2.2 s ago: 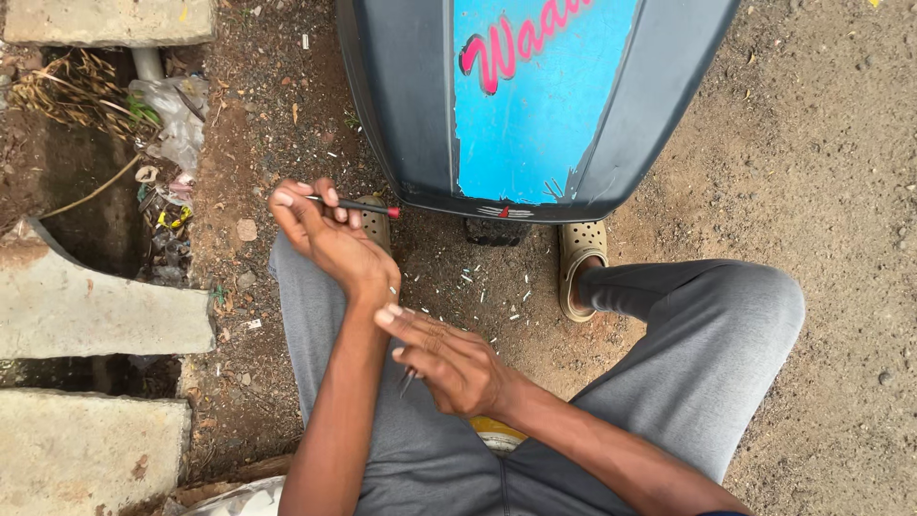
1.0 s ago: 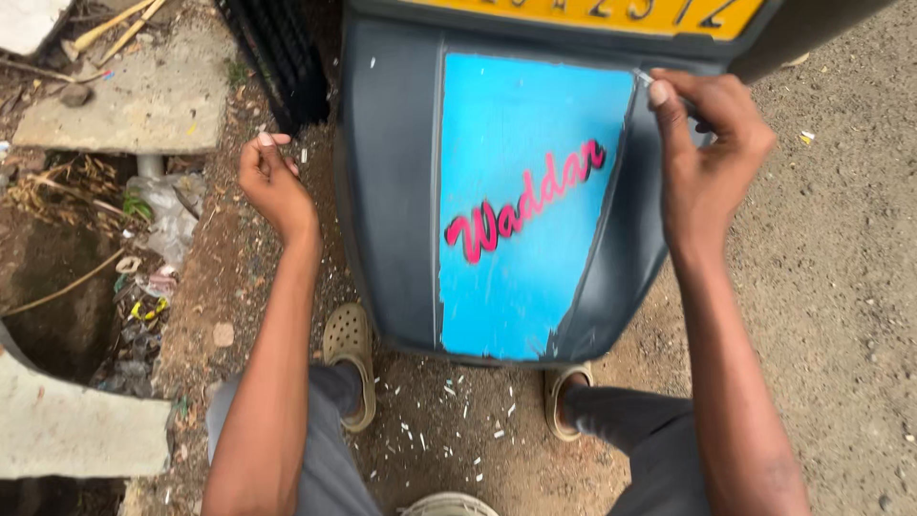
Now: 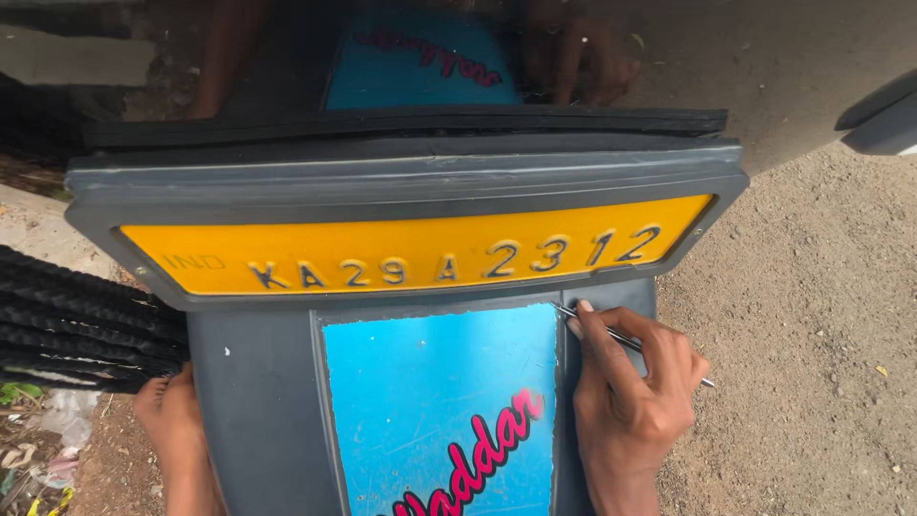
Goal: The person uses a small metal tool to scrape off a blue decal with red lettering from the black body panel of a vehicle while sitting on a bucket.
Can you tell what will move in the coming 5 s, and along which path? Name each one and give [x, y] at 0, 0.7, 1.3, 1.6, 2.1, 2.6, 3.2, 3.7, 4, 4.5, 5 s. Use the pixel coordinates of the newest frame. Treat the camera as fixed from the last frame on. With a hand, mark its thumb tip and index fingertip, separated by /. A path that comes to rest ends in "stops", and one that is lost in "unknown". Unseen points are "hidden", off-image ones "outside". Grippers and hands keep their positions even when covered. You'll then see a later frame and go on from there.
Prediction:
metal tweezers: [630, 344] [618, 345] [618, 353] [617, 353] [612, 350] [611, 349] [606, 348] [608, 350] [607, 351] [618, 349] [606, 348]
left hand: [189, 361]/[200, 391] [189, 360]/[201, 390] [187, 362]/[199, 386] [186, 363]/[199, 392] [183, 361]/[198, 386] [183, 364]/[202, 377] [178, 364]/[197, 375] [180, 360]/[192, 364] [177, 361]/[187, 363] [189, 356]/[191, 350] [172, 358]/[179, 356]
right hand: [592, 337]/[584, 310] [587, 344]/[573, 311] [590, 352]/[575, 317] [589, 344]/[572, 318] [587, 349]/[569, 316] [577, 339]/[563, 315] [581, 343]/[558, 308] [585, 341]/[566, 314] [585, 338]/[569, 319] [593, 350]/[578, 318] [575, 333]/[566, 316]

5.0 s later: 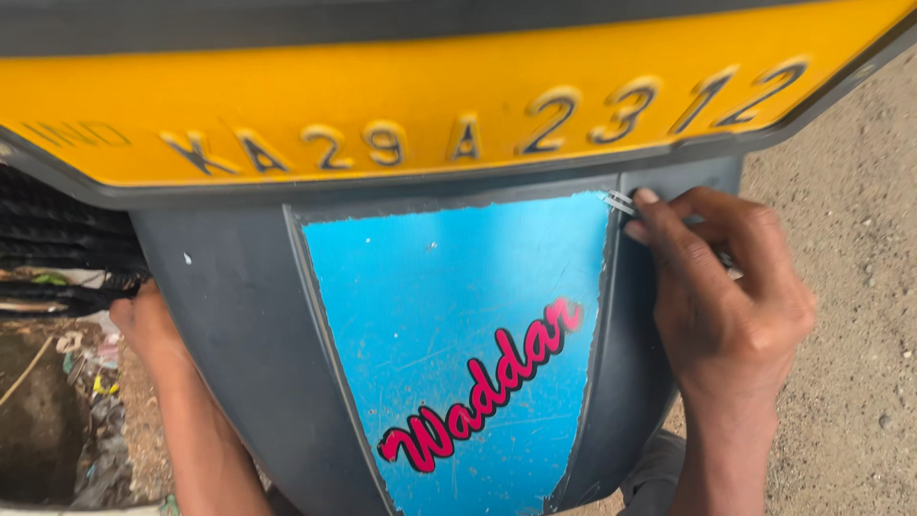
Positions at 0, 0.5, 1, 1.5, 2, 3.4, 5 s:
metal tweezers: [699, 244] [683, 224] [674, 207] [646, 197] stops
left hand: [163, 249]/[172, 246] [152, 234]/[155, 227] [209, 210]/[203, 197] [569, 240]/[570, 216] [596, 234]/[603, 204] [613, 247]/[621, 211] [643, 247]/[637, 207]
right hand: [652, 223]/[647, 199] [661, 233]/[633, 203] [676, 225]/[649, 199] [672, 228]/[647, 204] [668, 232]/[643, 205] [662, 248]/[641, 223] [675, 250]/[654, 222]

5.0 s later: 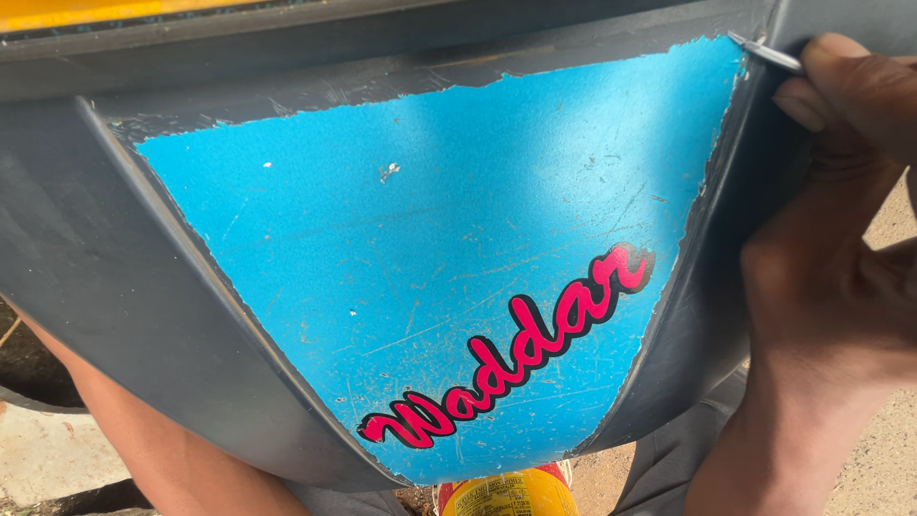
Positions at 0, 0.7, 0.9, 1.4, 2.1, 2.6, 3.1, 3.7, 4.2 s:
metal tweezers: [788, 63] [800, 66] [774, 73] [720, 88] [706, 192] [798, 210] outside outside [848, 142]
black craft knife with red cap: hidden hidden hidden [211, 270] [238, 296] [257, 314] hidden hidden [111, 193]
right hand: [834, 154]/[810, 104] [853, 155]/[830, 105] [855, 140]/[828, 99] [724, 109]/[736, 101] [722, 186]/[743, 146] [797, 224]/[822, 199] outside outside [809, 150]/[865, 89]

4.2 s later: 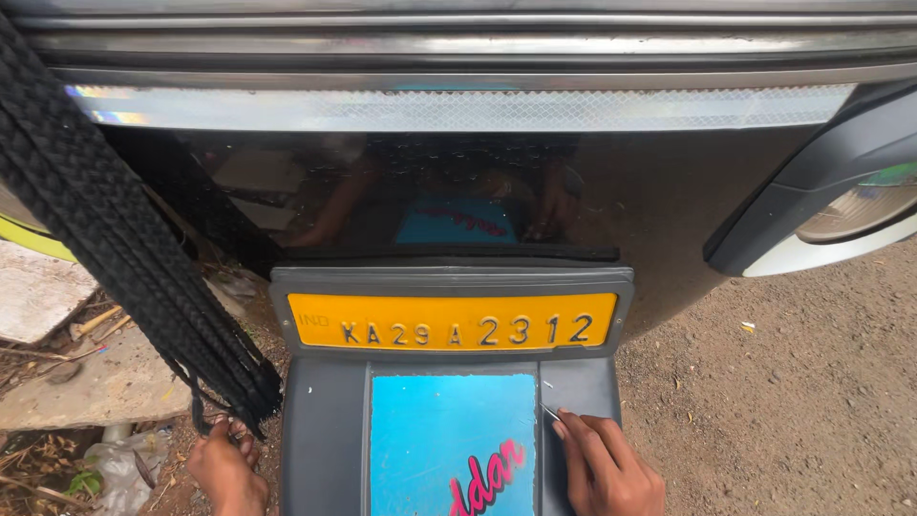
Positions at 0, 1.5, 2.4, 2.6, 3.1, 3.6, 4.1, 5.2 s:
metal tweezers: [567, 427] [575, 410] [571, 405] [570, 404] [569, 403] stops
black craft knife with red cap: [236, 441] [233, 471] [240, 467] [241, 475] [245, 476] [248, 473] stops
left hand: [223, 420]/[224, 424] [220, 445]/[230, 445] [222, 441]/[231, 444] [223, 443]/[232, 445] [224, 441]/[230, 447] [226, 440]/[232, 440] [229, 436]/[235, 435] [229, 435]/[236, 432]
right hand: [561, 430]/[563, 410] [559, 412]/[543, 382] [554, 406]/[542, 383] [551, 402]/[544, 377] [551, 402]/[540, 375] [550, 393]/[543, 382] stops

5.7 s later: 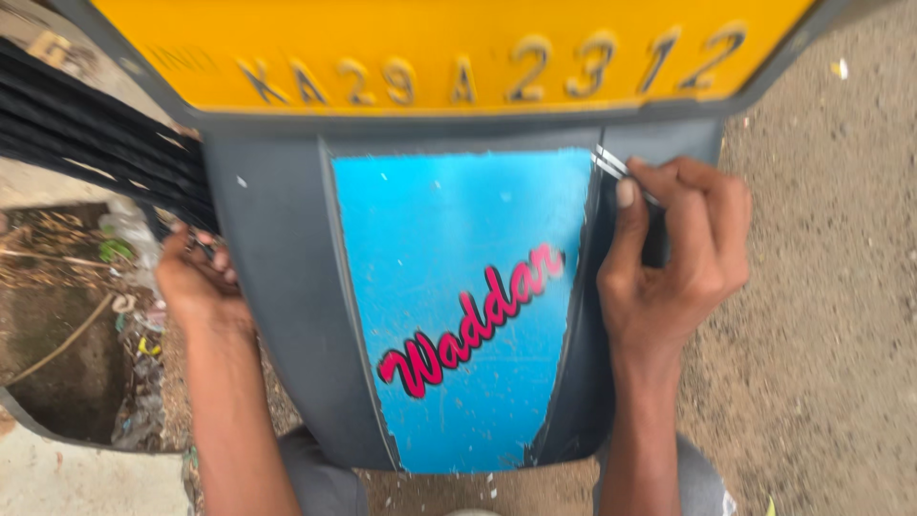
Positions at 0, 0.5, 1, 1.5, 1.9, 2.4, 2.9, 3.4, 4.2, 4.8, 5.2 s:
metal tweezers: [645, 189] [641, 250] [616, 264] [630, 270] [630, 261] [636, 255] [651, 250] [665, 254] [621, 248] [622, 255] [623, 257]
black craft knife with red cap: [206, 254] [187, 232] [202, 211] [198, 212] [198, 212] [197, 215] [198, 216] [204, 216] stops
left hand: [180, 233]/[186, 225] [155, 201]/[166, 209] [174, 183]/[190, 197] [168, 186]/[191, 203] [169, 187]/[193, 203] [169, 191]/[192, 203] [171, 194]/[193, 206] [177, 190]/[196, 202] stops
right hand: [637, 194]/[639, 186] [631, 235]/[629, 228] [606, 255]/[614, 238] [612, 263]/[623, 248] [616, 253]/[621, 239] [632, 250]/[627, 254] [653, 247]/[644, 247] [643, 228]/[655, 219] [619, 260]/[606, 230] [619, 267]/[603, 233] [618, 275]/[597, 236]

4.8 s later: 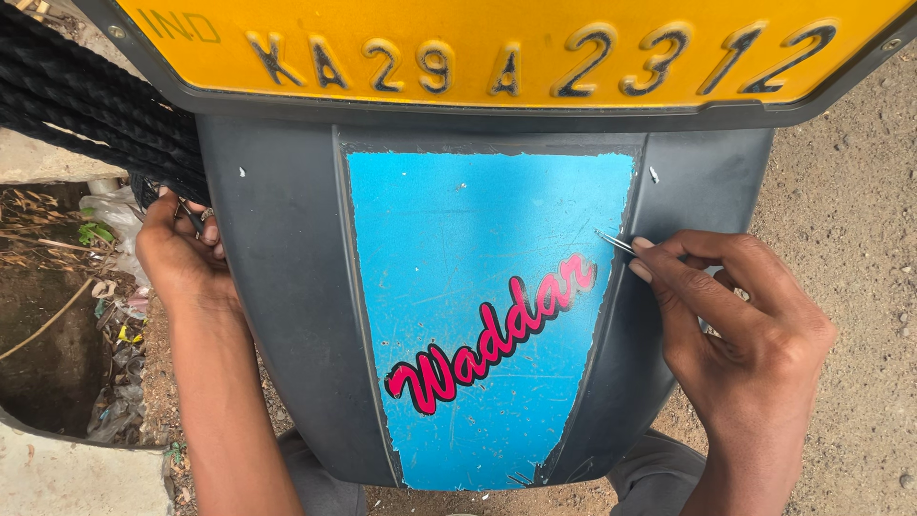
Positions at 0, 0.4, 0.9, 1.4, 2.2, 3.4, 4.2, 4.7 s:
metal tweezers: [666, 268] [668, 271] [671, 262] [674, 260] [665, 261] [671, 265] [641, 244] [665, 246]
left hand: [164, 191]/[184, 211] [164, 193]/[186, 209] [166, 192]/[186, 209] [167, 192]/[189, 208] [167, 194]/[189, 212] [176, 189]/[187, 205] [116, 170]/[135, 186] [177, 205]/[189, 204]
right hand: [661, 281]/[646, 244] [659, 290]/[639, 247] [670, 279]/[651, 243] [668, 267]/[651, 242] [666, 269]/[652, 242] [657, 270]/[648, 236] [671, 279]/[654, 249] [677, 262]/[661, 248]

